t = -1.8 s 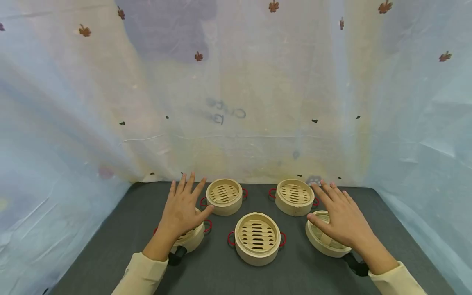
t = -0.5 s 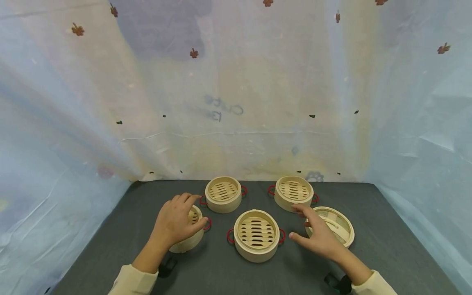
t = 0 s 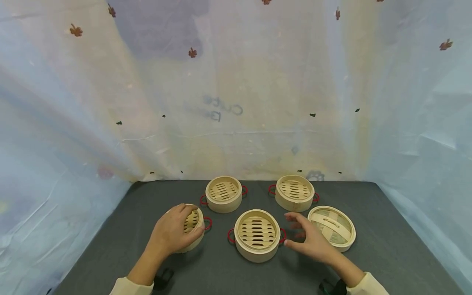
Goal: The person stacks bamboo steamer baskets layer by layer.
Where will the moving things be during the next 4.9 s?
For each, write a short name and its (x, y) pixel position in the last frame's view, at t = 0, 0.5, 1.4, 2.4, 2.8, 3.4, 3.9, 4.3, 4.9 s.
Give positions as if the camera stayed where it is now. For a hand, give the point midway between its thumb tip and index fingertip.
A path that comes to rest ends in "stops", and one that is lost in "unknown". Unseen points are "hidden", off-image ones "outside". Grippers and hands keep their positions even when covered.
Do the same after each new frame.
bamboo steamer basket with red handles: (182, 227) (182, 227) (182, 227) (182, 226) (181, 226) (182, 226) (183, 223) (187, 220) (194, 215)
left hand: (197, 219) (194, 227) (186, 235) (186, 237) (186, 238) (186, 239) (187, 236) (189, 234) (196, 230)
right hand: (281, 229) (278, 232) (274, 234) stops

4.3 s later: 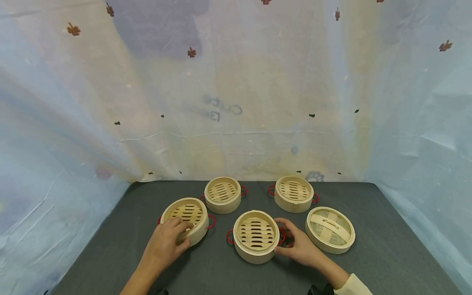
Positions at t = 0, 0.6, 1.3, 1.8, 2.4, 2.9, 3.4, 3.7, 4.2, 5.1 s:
bamboo steamer basket with red handles: (185, 221) (192, 216) (215, 213) (231, 216) (239, 218) (244, 220) (252, 223) (256, 223) stops
left hand: (187, 235) (194, 231) (220, 229) (235, 230) (246, 234) (251, 234) (258, 239) (262, 240) stops

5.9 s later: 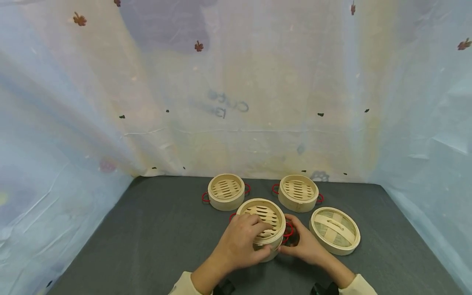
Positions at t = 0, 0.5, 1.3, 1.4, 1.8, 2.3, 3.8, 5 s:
left hand: (268, 239) (257, 225) (238, 204) (237, 203) (232, 200) (230, 198) stops
right hand: (276, 231) (275, 225) (272, 223) stops

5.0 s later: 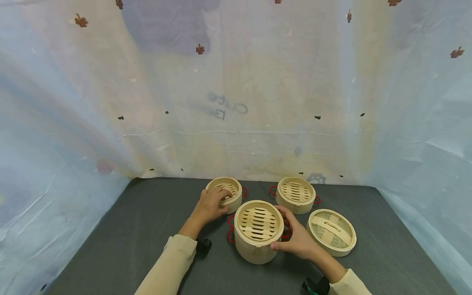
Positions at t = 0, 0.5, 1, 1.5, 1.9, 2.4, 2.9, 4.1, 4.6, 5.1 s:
bamboo steamer basket with red handles: (224, 195) (221, 195) (221, 192) (222, 189) (225, 188) (232, 187) (241, 194) (259, 210) stops
left hand: (226, 203) (223, 204) (222, 202) (223, 200) (225, 199) (231, 200) (239, 209) (256, 226) stops

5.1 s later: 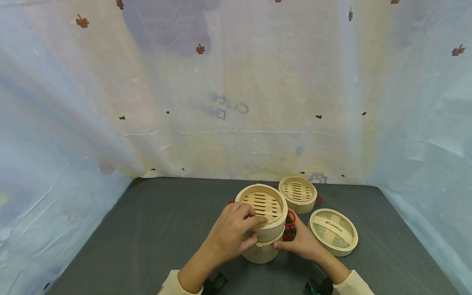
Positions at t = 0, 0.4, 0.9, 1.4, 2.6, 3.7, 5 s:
left hand: (258, 228) (259, 229) (259, 230) (258, 231) (257, 232) (238, 213) (246, 212)
right hand: (274, 225) (275, 225) (274, 225) (274, 224) (274, 224) (298, 211) (288, 202)

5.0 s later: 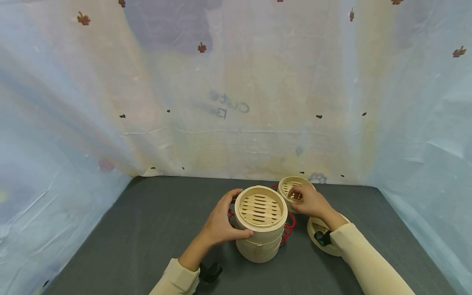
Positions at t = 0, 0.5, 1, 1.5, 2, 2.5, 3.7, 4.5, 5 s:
bamboo steamer basket with red handles: (297, 194) (297, 195) (297, 194) (297, 194) (298, 193) (299, 189) (293, 175) (278, 188) (271, 194)
right hand: (288, 202) (286, 201) (286, 200) (286, 198) (288, 195) (291, 192) (286, 183) (273, 199) (266, 206)

